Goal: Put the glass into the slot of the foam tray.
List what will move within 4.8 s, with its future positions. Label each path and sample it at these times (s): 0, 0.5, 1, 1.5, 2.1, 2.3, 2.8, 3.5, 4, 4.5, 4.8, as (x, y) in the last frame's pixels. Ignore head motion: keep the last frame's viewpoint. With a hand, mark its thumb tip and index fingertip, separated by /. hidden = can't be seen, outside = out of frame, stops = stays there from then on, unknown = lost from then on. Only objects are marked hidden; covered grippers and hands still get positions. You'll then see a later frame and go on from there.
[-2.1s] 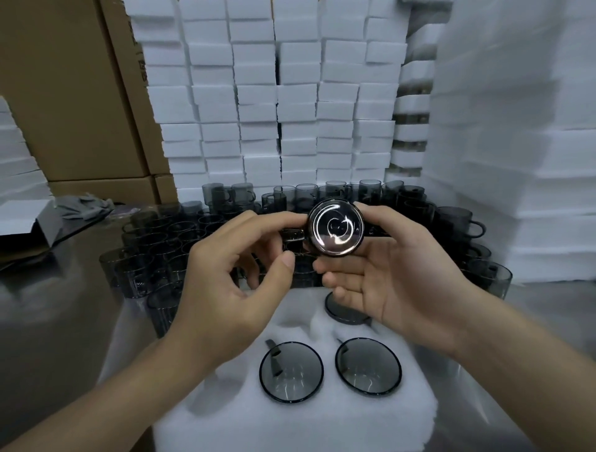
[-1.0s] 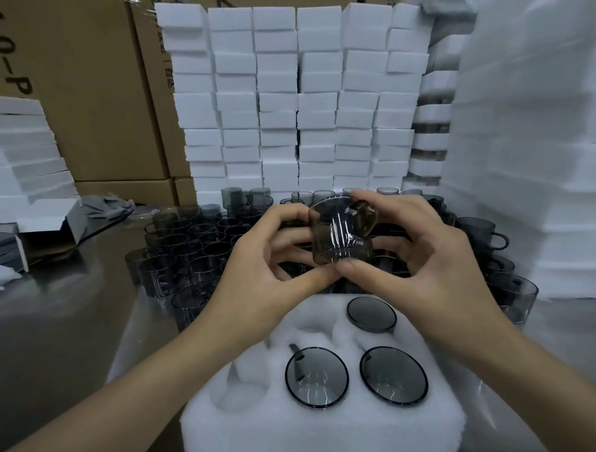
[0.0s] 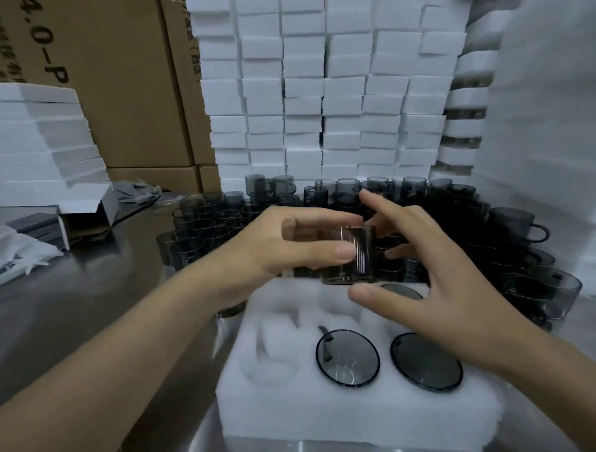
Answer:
smoky glass mug: (348, 254) (253, 314) (271, 341) (272, 350) (260, 322) stops
smoky glass mug: hidden hidden hidden hidden hidden hidden hidden (442, 290) (461, 226) (369, 221) (364, 226)
white foam tray with six slots: (356, 359) (356, 359) (356, 359) (356, 359) (356, 359) (351, 356) (330, 331) (323, 326) (325, 330) stops
left hand: (345, 251)/(358, 221) (247, 327)/(275, 284) (262, 381)/(279, 314) (271, 389)/(283, 328) (315, 306)/(316, 280) (293, 293)/(302, 280) (283, 271)/(284, 269) (277, 266)/(285, 261) (295, 240)/(307, 238) (355, 265)/(351, 197) (350, 272)/(347, 200)
right hand: (356, 287)/(361, 197) (371, 269)/(348, 225) (365, 274)/(346, 230) (401, 229)/(374, 215) (398, 243)/(399, 257) (380, 301)/(375, 289) (374, 275)/(383, 265) (425, 287)/(440, 291) (431, 227)/(438, 230) (371, 251)/(372, 210) (367, 255)/(377, 197)

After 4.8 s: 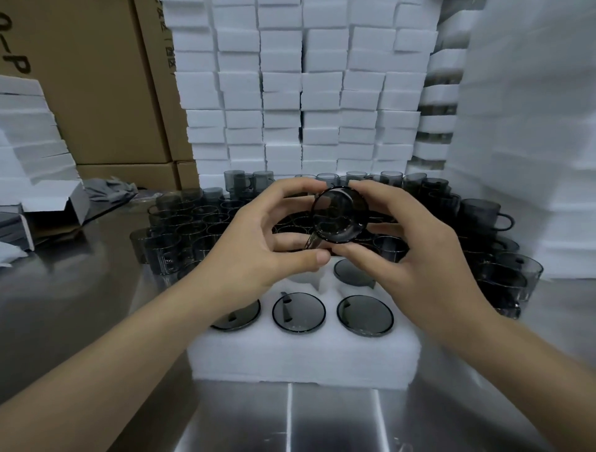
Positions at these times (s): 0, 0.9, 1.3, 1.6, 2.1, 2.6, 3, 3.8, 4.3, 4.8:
smoky glass mug: (339, 215) (323, 237) (323, 240) (320, 243) (340, 231) (336, 227) (342, 212) (345, 224) (326, 241) (316, 247)
left hand: (326, 260)/(323, 190) (293, 217)/(296, 280) (297, 216)/(296, 280) (306, 202)/(305, 270) (330, 227)/(334, 219) (328, 232)/(334, 198) (336, 255)/(329, 181) (341, 254)/(337, 183) (335, 269)/(349, 206) (318, 231)/(330, 206)
right hand: (342, 244)/(352, 186) (358, 215)/(328, 243) (356, 213)/(326, 243) (342, 223)/(319, 222) (365, 197)/(331, 205) (360, 213)/(337, 222) (365, 202)/(351, 197) (367, 205)/(335, 206) (360, 204)/(336, 209) (338, 243)/(343, 259)

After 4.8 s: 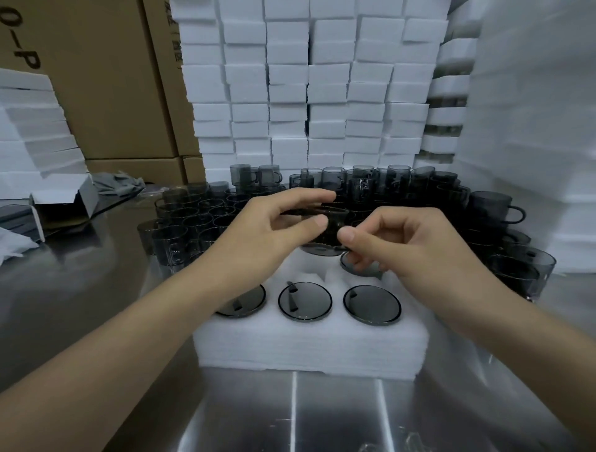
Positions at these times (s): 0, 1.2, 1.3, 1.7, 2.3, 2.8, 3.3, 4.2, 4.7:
smoky glass mug: (323, 230) (307, 260) (315, 256) stops
smoky glass mug: hidden (398, 244) (398, 244) (406, 248) (403, 243) (353, 186) (336, 201) (330, 174) (335, 171)
left hand: (325, 220)/(337, 194) (321, 261)/(332, 226) (324, 267)/(331, 222) (329, 306)/(340, 240) (318, 348)/(354, 248) (359, 289)/(355, 202) (332, 224)/(317, 165) (324, 206)/(309, 139) unknown
right hand: (345, 231)/(350, 247) (369, 224)/(368, 230) (409, 192)/(406, 202) (392, 243)/(383, 234) (391, 236)/(382, 229) (381, 199)/(366, 193) (371, 215)/(351, 201) (379, 199)/(380, 175) unknown

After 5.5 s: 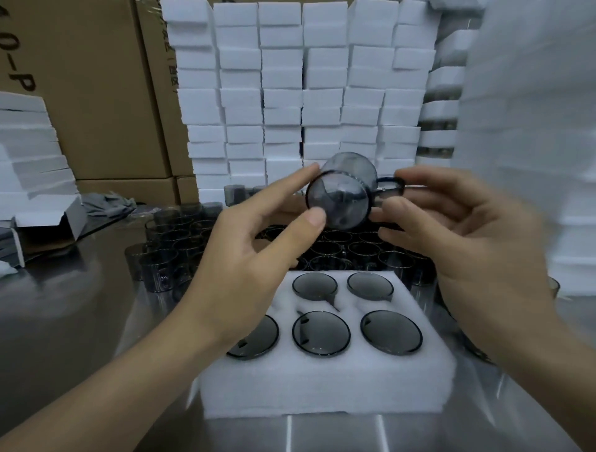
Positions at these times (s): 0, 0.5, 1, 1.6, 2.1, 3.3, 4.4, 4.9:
smoky glass mug: (342, 192) (352, 187) (338, 192) (348, 209) (352, 212) (322, 220) (262, 276) (260, 279)
left hand: (321, 210)/(316, 160) (325, 244)/(322, 162) (327, 223)/(324, 156) (335, 242)/(331, 160) (348, 243)/(335, 170) (331, 263)/(337, 215) (253, 295)/(291, 256) (266, 280)/(280, 250)
right hand: (398, 201)/(402, 173) (404, 195)/(394, 185) (376, 229)/(377, 197) (361, 243)/(380, 175) (352, 247)/(370, 169) (352, 257)/(356, 194) (349, 271)/(334, 237) (350, 272)/(336, 247)

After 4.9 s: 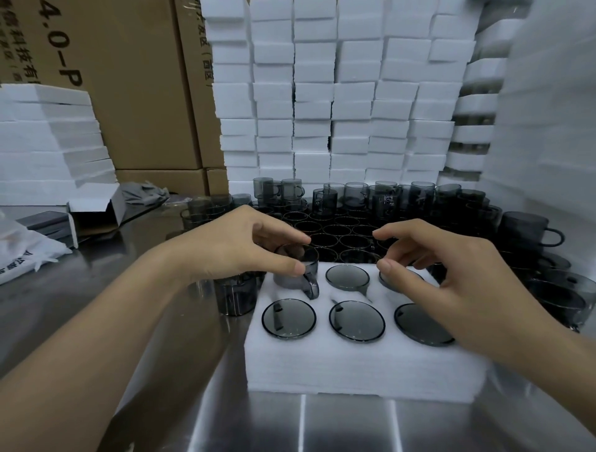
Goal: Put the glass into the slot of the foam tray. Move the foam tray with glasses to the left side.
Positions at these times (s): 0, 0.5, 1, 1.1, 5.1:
left hand: (303, 270)/(314, 242) (306, 284)/(314, 262) (366, 286)/(358, 245) (372, 287)/(364, 242) unknown

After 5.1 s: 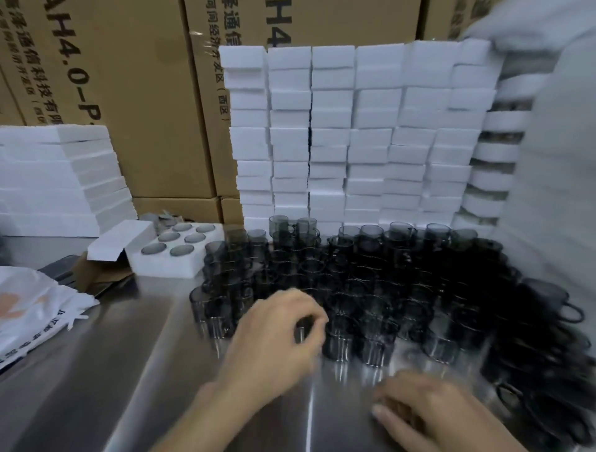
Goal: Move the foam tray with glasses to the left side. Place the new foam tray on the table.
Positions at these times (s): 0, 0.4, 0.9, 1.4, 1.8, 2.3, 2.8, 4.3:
smoky glass mug: (375, 343) (375, 343) (385, 348) (393, 305) (405, 293) (407, 282) (408, 295) (300, 271)

